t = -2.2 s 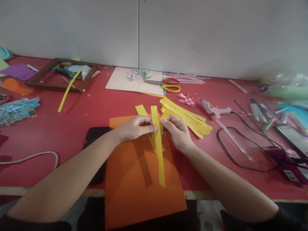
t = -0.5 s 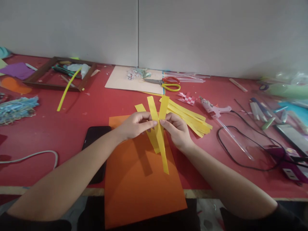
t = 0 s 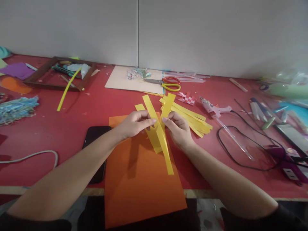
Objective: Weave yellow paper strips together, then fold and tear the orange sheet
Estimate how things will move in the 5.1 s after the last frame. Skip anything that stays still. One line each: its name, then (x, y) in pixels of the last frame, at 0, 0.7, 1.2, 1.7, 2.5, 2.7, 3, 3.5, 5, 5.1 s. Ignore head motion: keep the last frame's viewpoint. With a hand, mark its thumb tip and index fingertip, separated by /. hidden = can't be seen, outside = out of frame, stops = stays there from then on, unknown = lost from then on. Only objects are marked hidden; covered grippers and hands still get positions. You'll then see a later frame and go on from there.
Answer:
narrow yellow paper strip: (159, 131) (157, 129) (157, 129) (157, 126) (154, 125) (151, 121) (156, 125) (156, 124) (153, 120) (154, 121)
narrow yellow paper strip: (163, 127) (162, 127) (162, 125) (163, 119) (163, 119) (163, 118) (163, 120) (164, 119) (160, 118) (160, 116)
left hand: (159, 122)/(152, 125) (160, 126)/(156, 130) (158, 125)/(157, 128) (161, 125)/(158, 132) (157, 123)/(155, 128) (159, 124)/(156, 133) (160, 127)/(159, 129) (162, 125)/(156, 126) (160, 127)/(158, 130) (161, 126)/(158, 129)
right hand: (163, 117)/(167, 124) (161, 120)/(161, 125) (160, 121)/(163, 126) (161, 118)/(164, 124) (161, 119)/(164, 128) (161, 118)/(164, 127) (162, 120)/(160, 125) (162, 121)/(161, 125) (160, 122)/(163, 130) (160, 123)/(163, 130)

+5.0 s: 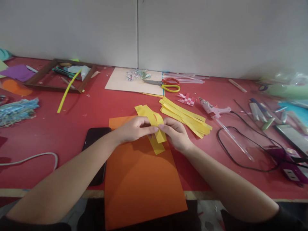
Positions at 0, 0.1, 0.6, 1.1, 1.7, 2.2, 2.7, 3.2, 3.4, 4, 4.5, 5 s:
narrow yellow paper strip: (160, 119) (160, 117) (164, 115) (160, 115) (159, 114) (167, 112) (153, 121) (149, 120) (146, 114) (156, 123) (158, 123) (156, 120)
left hand: (160, 128)/(158, 131) (160, 127)/(158, 131) (161, 127)/(157, 133) (160, 128)/(158, 134) (160, 129)/(158, 134) (161, 130)/(155, 138) (152, 109)/(150, 109) (145, 106)/(134, 97) (135, 101)/(122, 90) (151, 111)/(144, 109) (149, 124)/(146, 108) (148, 124)/(145, 107)
right hand: (160, 123)/(162, 131) (159, 124)/(163, 131) (162, 119)/(167, 129) (161, 123)/(164, 132) (162, 121)/(163, 129) (168, 117)/(170, 125) (153, 140)/(162, 145) (159, 134)/(167, 142) (164, 131)/(170, 138) (156, 125)/(157, 121) (155, 125)/(158, 113) (154, 131)/(151, 121)

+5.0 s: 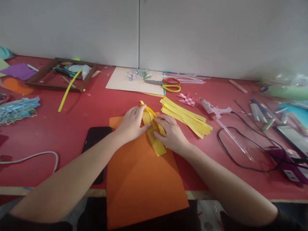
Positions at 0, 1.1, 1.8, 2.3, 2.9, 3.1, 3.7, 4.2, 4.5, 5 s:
narrow yellow paper strip: (157, 119) (172, 112) hidden hidden hidden hidden hidden hidden hidden hidden
wide yellow paper strip: (153, 134) (152, 137) (155, 139) (163, 133) (163, 128) (162, 128) (165, 130) (166, 129) (166, 128) (175, 116)
left hand: (149, 124)/(146, 106) (146, 122)/(144, 109) (154, 123)/(149, 98) (152, 119)/(149, 119) (154, 123)/(154, 119) (151, 122)/(152, 120) (154, 123)/(153, 120) (157, 126)/(155, 124) (157, 127)/(156, 120) (152, 116)/(149, 111)
right hand: (154, 131)/(152, 121) (181, 116)/(175, 109) (157, 124)/(157, 117) (164, 123)/(159, 117) (159, 131)/(155, 126) (160, 130)/(158, 128) (159, 129)/(153, 127) (160, 127)/(157, 128) (161, 126)/(158, 127) (158, 128)/(158, 129)

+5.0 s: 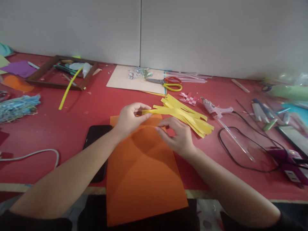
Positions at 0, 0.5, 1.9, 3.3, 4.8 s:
wide yellow paper strip: (176, 115) (190, 125) (196, 121) (187, 114) (196, 110)
left hand: (153, 115)/(150, 110) (162, 122)/(156, 118) (160, 119)/(153, 118) (159, 119)/(155, 115) (154, 112)/(151, 109)
right hand: (158, 127)/(158, 128) (160, 120)/(159, 119) (162, 117)/(160, 119) (165, 114)/(164, 119) (172, 111)/(172, 117)

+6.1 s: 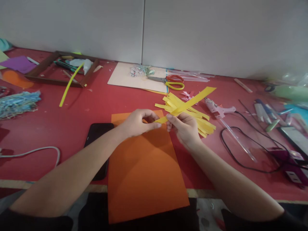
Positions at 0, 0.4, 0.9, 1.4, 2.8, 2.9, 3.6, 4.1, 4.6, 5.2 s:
wide yellow paper strip: (184, 107) (171, 116) (171, 116) (170, 117) (165, 120) (165, 120) (157, 128) (158, 128) (157, 131) (156, 136)
left hand: (164, 126)/(158, 122) (164, 126)/(157, 126) (164, 128)/(156, 122) (165, 132)/(167, 127) (161, 135)/(170, 112) (162, 136)/(167, 111) (166, 128)/(159, 129) (165, 129)/(159, 121) (166, 130)/(168, 124) (165, 133)/(169, 125)
right hand: (167, 115)/(169, 122) (168, 115)/(170, 122) (171, 112)/(174, 120) (171, 112)/(176, 120) (172, 113)/(174, 115) (171, 113)/(174, 116) (166, 116)/(169, 122) (167, 114)/(172, 122) (167, 114)/(173, 124) (171, 114)/(176, 118)

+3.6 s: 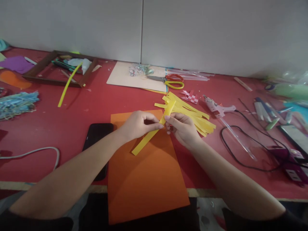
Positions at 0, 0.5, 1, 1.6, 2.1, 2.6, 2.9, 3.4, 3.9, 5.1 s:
wide yellow paper strip: (156, 128) (158, 128) (157, 131) (155, 136) (158, 128) (158, 136) (158, 141) (164, 157) (167, 157) (155, 120)
left hand: (166, 127)/(159, 128) (165, 128)/(159, 120) (165, 129)/(167, 123) (165, 132)/(168, 125) (166, 128)/(167, 116) (166, 135)/(171, 113) (165, 142)/(169, 111) (166, 127)/(162, 122) (162, 123)/(158, 123) (167, 120)/(156, 121)
right hand: (165, 116)/(168, 122) (167, 114)/(172, 122) (167, 114)/(172, 123) (170, 113)/(175, 117) (170, 112)/(170, 118) (165, 119)/(167, 122) (168, 116)/(172, 119) (165, 120)/(167, 123) (163, 121)/(164, 123) (161, 124)/(162, 126)

